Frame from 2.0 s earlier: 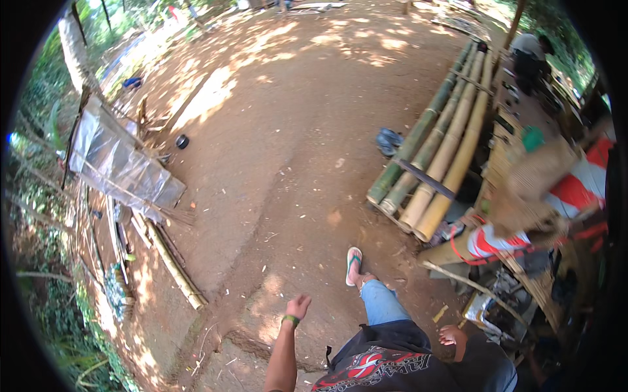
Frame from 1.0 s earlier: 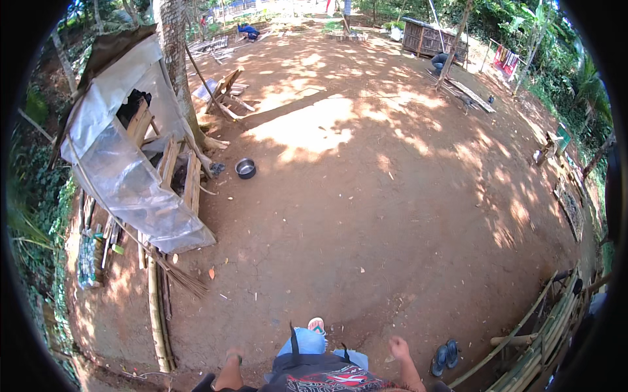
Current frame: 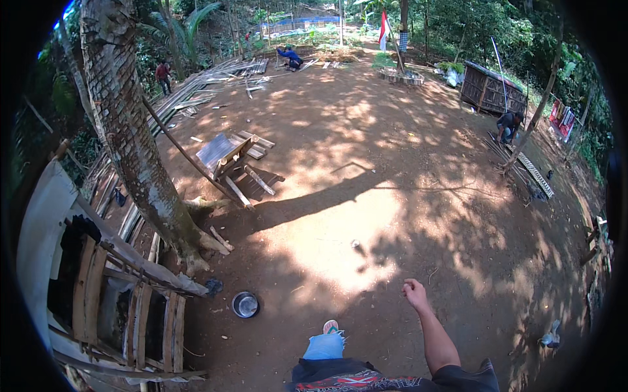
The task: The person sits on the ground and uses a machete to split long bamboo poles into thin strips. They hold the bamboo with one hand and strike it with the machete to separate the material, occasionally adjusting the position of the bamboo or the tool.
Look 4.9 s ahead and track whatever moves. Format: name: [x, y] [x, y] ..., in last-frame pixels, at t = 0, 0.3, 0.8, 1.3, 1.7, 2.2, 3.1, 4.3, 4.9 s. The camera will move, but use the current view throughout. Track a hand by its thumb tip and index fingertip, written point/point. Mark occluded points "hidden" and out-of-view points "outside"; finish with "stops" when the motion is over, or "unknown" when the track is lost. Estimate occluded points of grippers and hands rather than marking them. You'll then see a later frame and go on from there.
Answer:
left hand: outside [292, 215]/[294, 217] [295, 236]/[292, 242] [292, 142]/[292, 147] [297, 121]/[295, 125] [289, 123]/[289, 127] [276, 99]/[275, 102] [267, 84]/[266, 86] [256, 101]/[256, 102]
right hand: [405, 292]/[404, 288] [398, 330]/[399, 335] [369, 152]/[368, 153] [363, 157]/[364, 161] [353, 129]/[353, 130] [329, 93]/[328, 94] [304, 76]/[305, 77] [281, 79]/[281, 80] [270, 94]/[270, 91]

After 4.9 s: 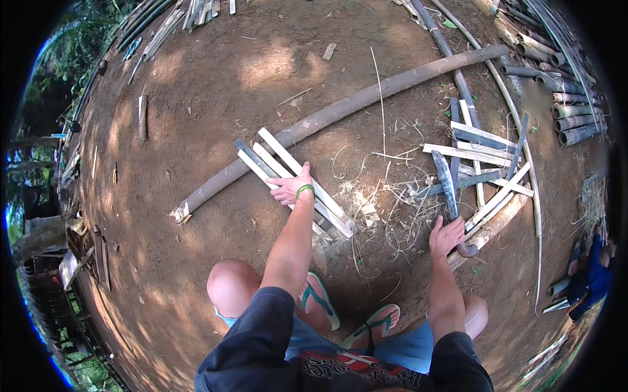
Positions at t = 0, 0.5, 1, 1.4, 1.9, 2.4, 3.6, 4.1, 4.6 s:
machete: [448, 191] [441, 194] [504, 179] [528, 185] [438, 137] [424, 114] [371, 98] [357, 170] [357, 214]
bunch of pale bamboo strips: [294, 183] [271, 192] stops
dark-skinned bamboo slat: [455, 135] [455, 135] [455, 135] [443, 171] [415, 206] [374, 173] [344, 187] [341, 227] [354, 253]
left hand: [309, 166]/[263, 182] [272, 180]/[239, 178] [432, 195]/[429, 185] [436, 196]/[429, 194] [375, 256]/[373, 247] [348, 258]/[346, 249] [363, 193]/[317, 155] [319, 221]/[309, 213] [348, 253]/[343, 247]
right hand: [442, 217]/[462, 215] [443, 227]/[458, 218] [495, 228]/[490, 240] [514, 236]/[506, 248] [431, 187]/[433, 192] [415, 161]/[418, 164] [347, 189]/[350, 182] [373, 243]/[371, 236] [395, 286]/[383, 290]

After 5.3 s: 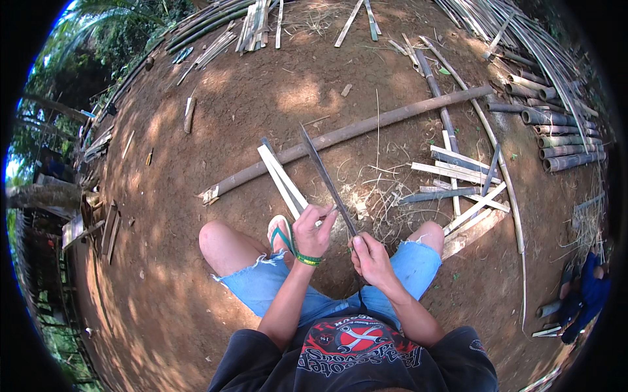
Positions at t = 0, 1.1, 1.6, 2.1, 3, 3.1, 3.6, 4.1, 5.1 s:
machete: [331, 188] [325, 195] [342, 222] [330, 194] [339, 212] [336, 207] [328, 200] [318, 216] [318, 221]
dark-skinned bamboo slat: [329, 212] [335, 211] [333, 213] [337, 209] [319, 203] [324, 203] [326, 212] [332, 218] [341, 215]
left hand: [334, 213]/[330, 208] [329, 218]/[328, 209] [356, 160]/[355, 130] [336, 219]/[328, 207] [305, 200]/[300, 193] [307, 203]/[303, 190] [314, 214]/[314, 206] [320, 226]/[317, 220] [311, 204]/[294, 173]
right hand: [355, 239]/[350, 249] [347, 244]/[358, 248] [351, 243]/[358, 249] [351, 236]/[358, 243] [350, 242]/[354, 252] [346, 244]/[350, 255] [344, 250]/[348, 259] [345, 264]/[357, 268] [348, 263]/[358, 272]

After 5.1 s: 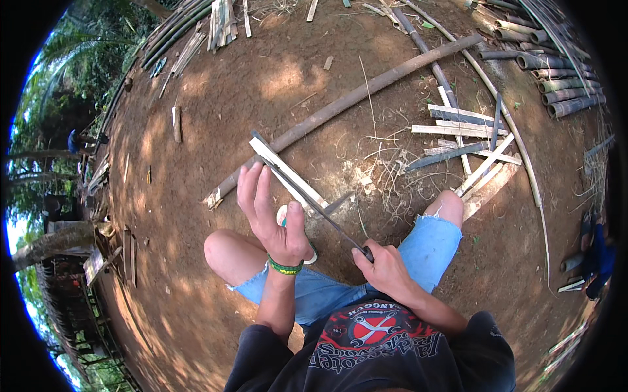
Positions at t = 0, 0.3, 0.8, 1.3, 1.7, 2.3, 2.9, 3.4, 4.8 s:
machete: [319, 210] [345, 225] [341, 210] [352, 195] [326, 193] [315, 208] [330, 229] [334, 228] [362, 203]
dark-skinned bamboo slat: [333, 207] [333, 207] [334, 199] [328, 197] [332, 200] [338, 203] [334, 203] [334, 203] [325, 195]
left hand: [300, 200]/[273, 170] [340, 159]/[323, 122] [318, 216]/[317, 208] [305, 205]/[301, 200] [311, 211]/[309, 207] [319, 219]/[320, 220] [303, 179]/[277, 139] [316, 149]/[296, 112] [296, 206]/[303, 204]
right hand: [357, 251]/[371, 257] [364, 248]/[377, 255] [360, 231]/[370, 236] [370, 223]/[376, 227] [354, 239]/[361, 244] [353, 250]/[364, 254] [349, 251]/[360, 253] [349, 244]/[361, 245] [375, 226]/[382, 228]

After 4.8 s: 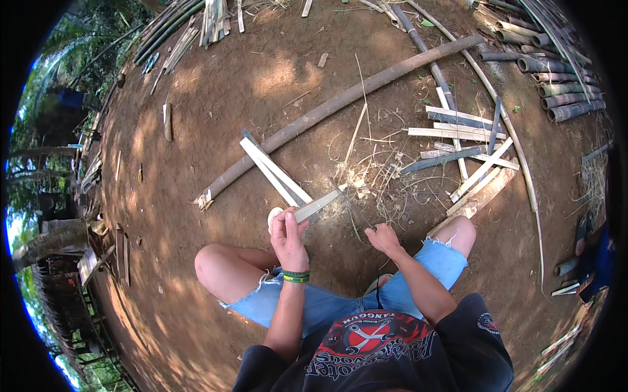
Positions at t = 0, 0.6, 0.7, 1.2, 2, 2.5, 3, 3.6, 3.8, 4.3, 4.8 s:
machete: [355, 206] [308, 207] [303, 211] [323, 200] [343, 190] [308, 177] [336, 191] [311, 146] [340, 190] [343, 197] [342, 153]
dark-skinned bamboo slat: [316, 206] [323, 208] [325, 208] [329, 207] [302, 176] [302, 177] [308, 175] [297, 177] [300, 178] [290, 176] [291, 181]
left hand: [286, 215]/[294, 212] [294, 216]/[300, 213] [298, 221]/[303, 218] [307, 223]/[310, 222] [267, 163]/[280, 175] [269, 174]/[263, 157] [296, 170]/[279, 152] [271, 175]/[282, 186] [277, 166]/[288, 179] [263, 166]/[274, 176] [265, 168]/[277, 181]
right hand: [369, 230]/[375, 231] [340, 250]/[348, 255] [336, 256]/[345, 261] [354, 236]/[358, 238] [349, 203]/[353, 218] [329, 213]/[332, 218] [346, 210]/[356, 212] [331, 186]/[339, 200] [356, 211]/[364, 218] [355, 213]/[360, 220] [346, 201]/[349, 212]

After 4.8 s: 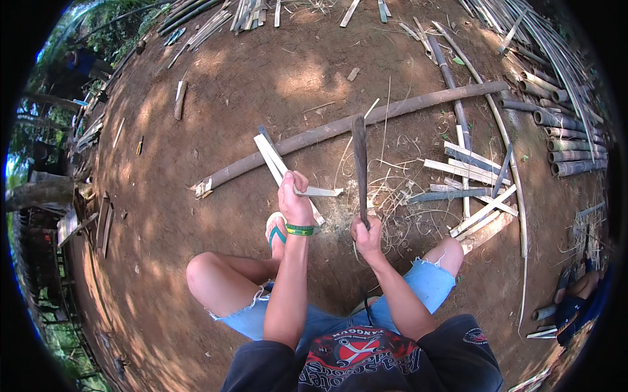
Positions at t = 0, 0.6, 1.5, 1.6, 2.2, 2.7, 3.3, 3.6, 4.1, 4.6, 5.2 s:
machete: [361, 171] [349, 204] [343, 215] [342, 214] [340, 213] [345, 161] [341, 216] [344, 175] [357, 202] [360, 182] [360, 165]
dark-skinned bamboo slat: [317, 192] [320, 195] [317, 206] [317, 206] [313, 198] [307, 193] [306, 193] [302, 197] [314, 185] [324, 180] [315, 179]
left hand: [287, 172]/[295, 188] [278, 184]/[285, 198] [276, 190]/[284, 205] [275, 191]/[282, 206] [273, 176]/[281, 192] [272, 167]/[279, 181] [271, 169]/[279, 184] [271, 173]/[278, 188] [267, 170]/[277, 189] [293, 156]/[299, 172] [284, 158]/[292, 174]
right hand: [356, 220]/[356, 232] [354, 234]/[356, 242] [345, 231]/[351, 245] [345, 232]/[350, 246] [344, 233]/[348, 247] [345, 212]/[345, 220] [346, 238]/[348, 245] [339, 225]/[341, 231] [352, 235]/[352, 245] [357, 214]/[359, 231] [351, 211]/[349, 220]

